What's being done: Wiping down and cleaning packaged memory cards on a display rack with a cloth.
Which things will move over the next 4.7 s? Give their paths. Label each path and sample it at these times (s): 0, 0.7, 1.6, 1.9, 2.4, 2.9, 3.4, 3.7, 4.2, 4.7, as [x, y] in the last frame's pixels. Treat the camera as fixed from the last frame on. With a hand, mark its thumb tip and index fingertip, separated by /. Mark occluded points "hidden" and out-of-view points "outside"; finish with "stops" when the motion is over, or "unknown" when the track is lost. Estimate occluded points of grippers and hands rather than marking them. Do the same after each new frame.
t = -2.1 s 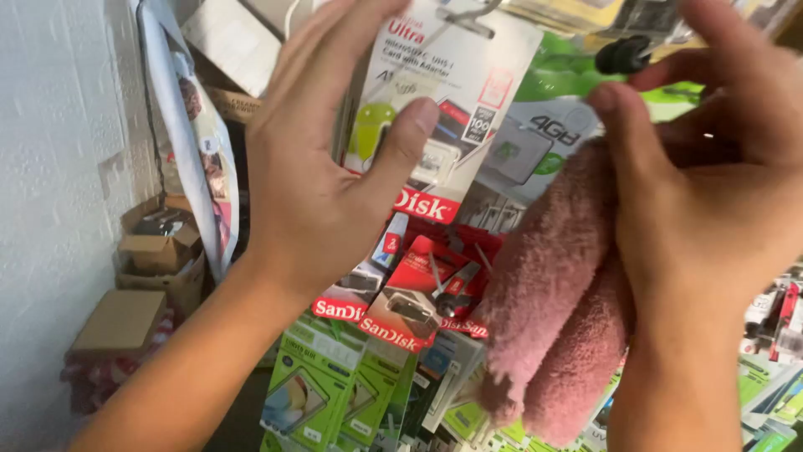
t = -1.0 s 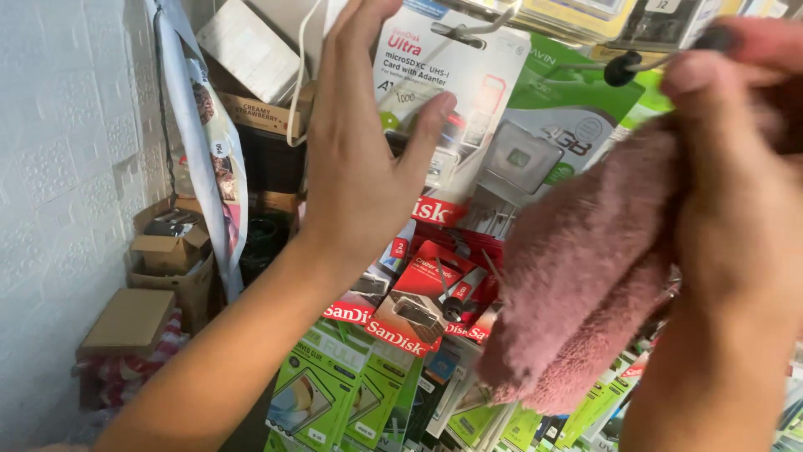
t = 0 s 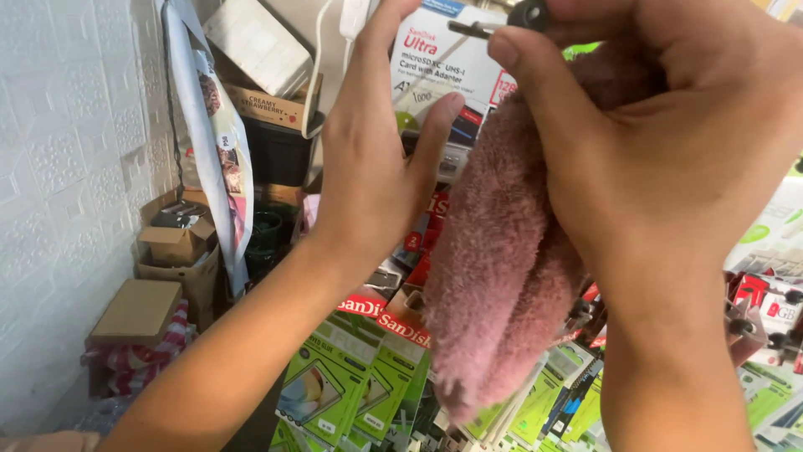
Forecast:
pink fluffy cloth: [508, 239] [484, 238] [599, 264] [613, 262] [628, 294] [519, 271] [675, 382] [611, 367] [592, 358] [600, 350]
black round hook stopper: [529, 15] [479, 39] [492, 29] [492, 29] [492, 29] hidden hidden hidden hidden hidden
black round hook stopper: hidden hidden [652, 63] [658, 65] [743, 23] [506, 29] [521, 32] stops
stack of green 4GB card packs: [574, 128] [574, 128] [574, 128] [574, 128] [574, 128] [574, 128] [574, 128] [574, 128] [583, 130] [597, 135]
left hand: [454, 102]/[416, 3] [450, 104]/[412, 24] [583, 177]/[589, 108] [590, 158]/[610, 89] [586, 182]/[613, 103] [546, 172]/[573, 140] [555, 199]/[574, 174] [544, 221]/[547, 187] [528, 215]/[537, 190] [515, 207]/[517, 206]
right hand: [525, 67]/[564, 32] [476, 64]/[497, 38] [624, 83]/[675, 56] [634, 86]/[681, 82] [753, 18]/[782, 28] [502, 57]/[522, 10] [690, 221]/[699, 175] [572, 234]/[576, 197] [559, 183]/[590, 213] [604, 192]/[589, 184]

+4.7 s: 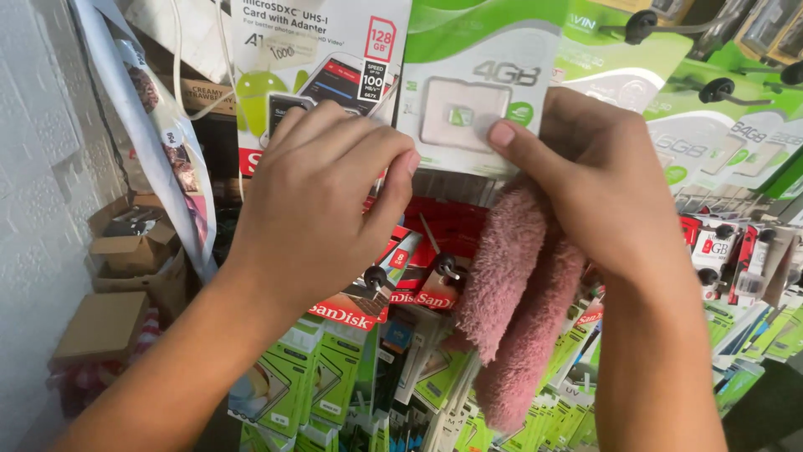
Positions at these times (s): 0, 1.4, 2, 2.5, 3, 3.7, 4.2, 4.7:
pink fluffy cloth: [517, 295] [548, 359] [398, 348] [402, 345] [407, 340] [413, 339] [395, 337] [428, 347]
stack of green 4GB card packs: [477, 75] [576, 101] [357, 69] [365, 80] [378, 70] [360, 92] [373, 83] [329, 108]
left hand: [405, 162]/[408, 160] [513, 188]/[490, 90] [303, 142]/[279, 67] [296, 153]/[281, 62] [300, 147]/[304, 49] [309, 155]/outside [330, 160]/[224, 16] [207, 183]/[166, 97]
right hand: [502, 137]/[492, 131] [604, 193]/[587, 124] [396, 157]/[387, 73] [419, 135]/[395, 71] [427, 106]/outside [414, 120]/outside [395, 139]/[479, 51] [457, 143]/[450, 172]

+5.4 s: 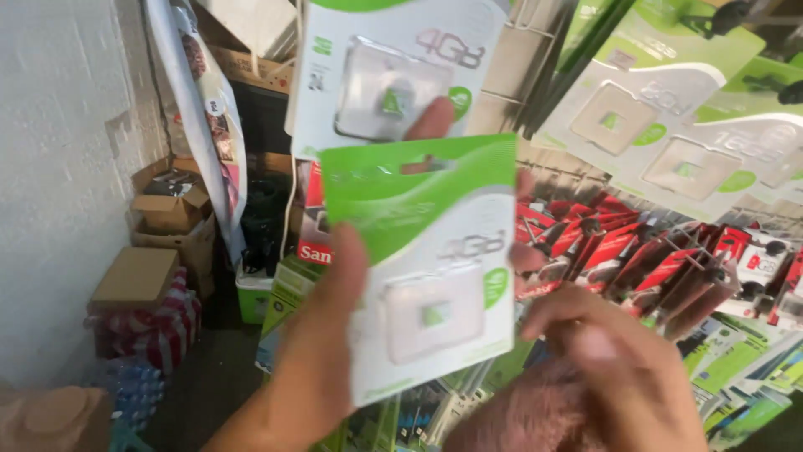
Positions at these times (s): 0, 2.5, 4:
pink fluffy cloth: [533, 414] [529, 387] [506, 411]
green and white 4GB card pack: [427, 264] [545, 366] [552, 405]
left hand: [332, 229]/[436, 128] [493, 315]/[576, 286] outside/[533, 278]
right hand: [585, 343]/[527, 343] [524, 365]/[561, 338] [467, 417]/[485, 397]

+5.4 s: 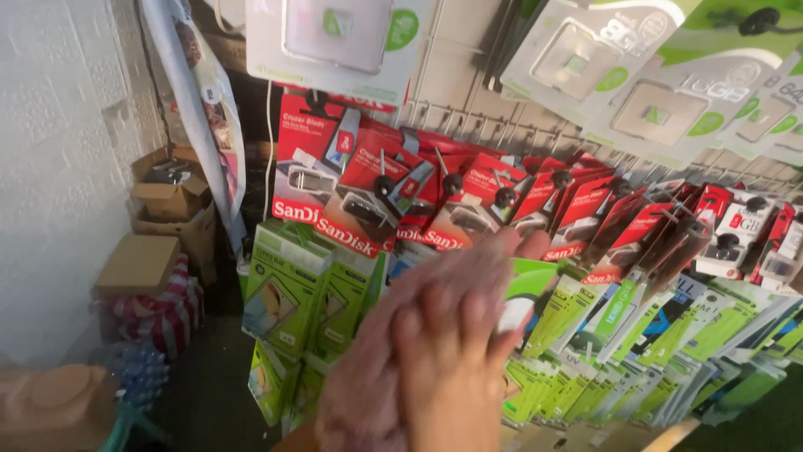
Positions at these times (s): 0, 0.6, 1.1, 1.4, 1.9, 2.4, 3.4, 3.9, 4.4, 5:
pink fluffy cloth: [401, 333] [474, 347] [457, 411] [524, 354] [521, 279] [518, 244] [427, 263] [436, 373] [387, 377] [437, 355]
green and white 4GB card pack: [514, 301] [446, 341] [449, 277] [600, 115] outside outside outside stops
green and white 4GB card pack: hidden hidden hidden hidden hidden hidden outside [281, 214] [437, 296] [450, 320]
left hand: [469, 296]/[520, 241] [479, 387]/[493, 244] [452, 322]/[451, 211] [461, 207]/[417, 91] [439, 73]/[438, 65] [340, 57]/[304, 63] [279, 64]/outside [112, 192]/[232, 72] [333, 339]/[401, 339] [400, 310]/[473, 299]
right hand: [411, 356]/[414, 315] [438, 348]/[480, 298] [437, 398]/[442, 371] [592, 250]/[585, 223] [562, 82]/[534, 98] [528, 47]/[538, 79] [397, 80]/[411, 128] [409, 297]/[387, 296] [357, 328]/[388, 348] [420, 417]/[449, 321]

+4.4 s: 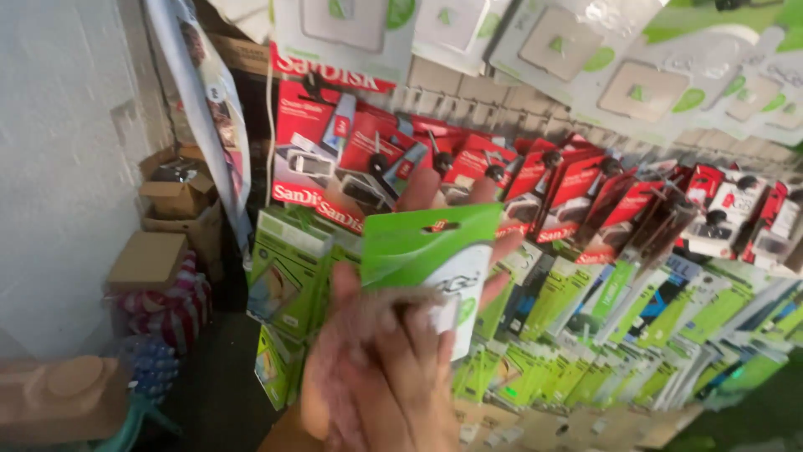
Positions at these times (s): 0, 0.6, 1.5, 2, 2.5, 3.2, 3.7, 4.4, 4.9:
pink fluffy cloth: [376, 345] [423, 323] [436, 292] [430, 314] [428, 329] [448, 401] [379, 344] [363, 368] [403, 348]
green and white 4GB card pack: [427, 276] [435, 291] [452, 284] [409, 300] [445, 300] [469, 292] [436, 298] [410, 299] [471, 326]
left hand: [329, 317]/[392, 316] [388, 282]/[456, 272] [383, 284]/[450, 274] [367, 282]/[433, 258] [373, 312]/[412, 286] [429, 302]/[400, 217] [352, 316]/[400, 309] [344, 306]/[386, 291] [396, 343]/[426, 323]
right hand: [349, 301]/[377, 318] [405, 377]/[435, 293] [420, 342]/[439, 275] [386, 371]/[408, 311] [391, 376]/[410, 325] [480, 381]/[507, 342] [357, 398]/[372, 327] [350, 398]/[367, 354] [400, 374]/[396, 359]

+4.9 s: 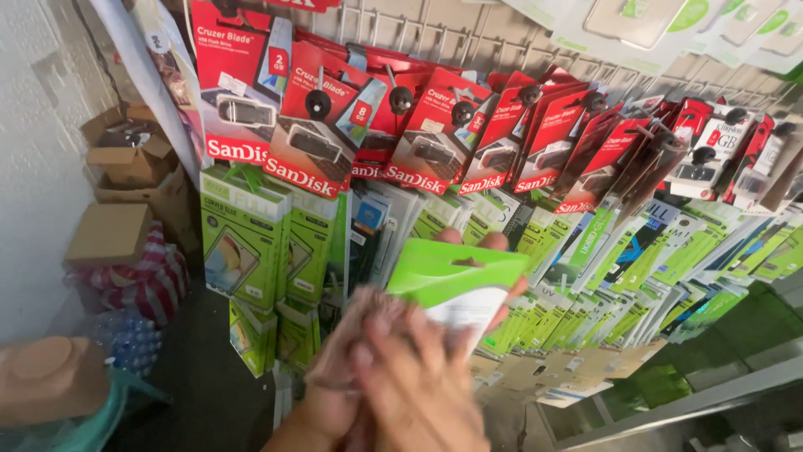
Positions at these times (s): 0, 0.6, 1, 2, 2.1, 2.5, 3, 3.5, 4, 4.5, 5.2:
pink fluffy cloth: [364, 339] [398, 276] [324, 350] [351, 424] [349, 447] [434, 399] [477, 308] [472, 215] [460, 211] [439, 259] [315, 276]
green and white 4GB card pack: [445, 301] [354, 318] [310, 277] [368, 285] [376, 282] [446, 218] outside outside outside outside outside
left hand: [362, 327]/[395, 301] [311, 302]/[372, 268] [274, 309]/[292, 269] [343, 313]/[378, 221] [361, 315]/[376, 215] [358, 288]/[354, 264] [321, 91]/[321, 67] outside outside outside outside
right hand: [361, 370]/[357, 352] [388, 329]/[384, 279] [318, 384]/[316, 351] [365, 390]/[364, 347] [374, 385]/[373, 351] [492, 287]/[491, 263] [525, 131]/[518, 113] outside outside outside outside

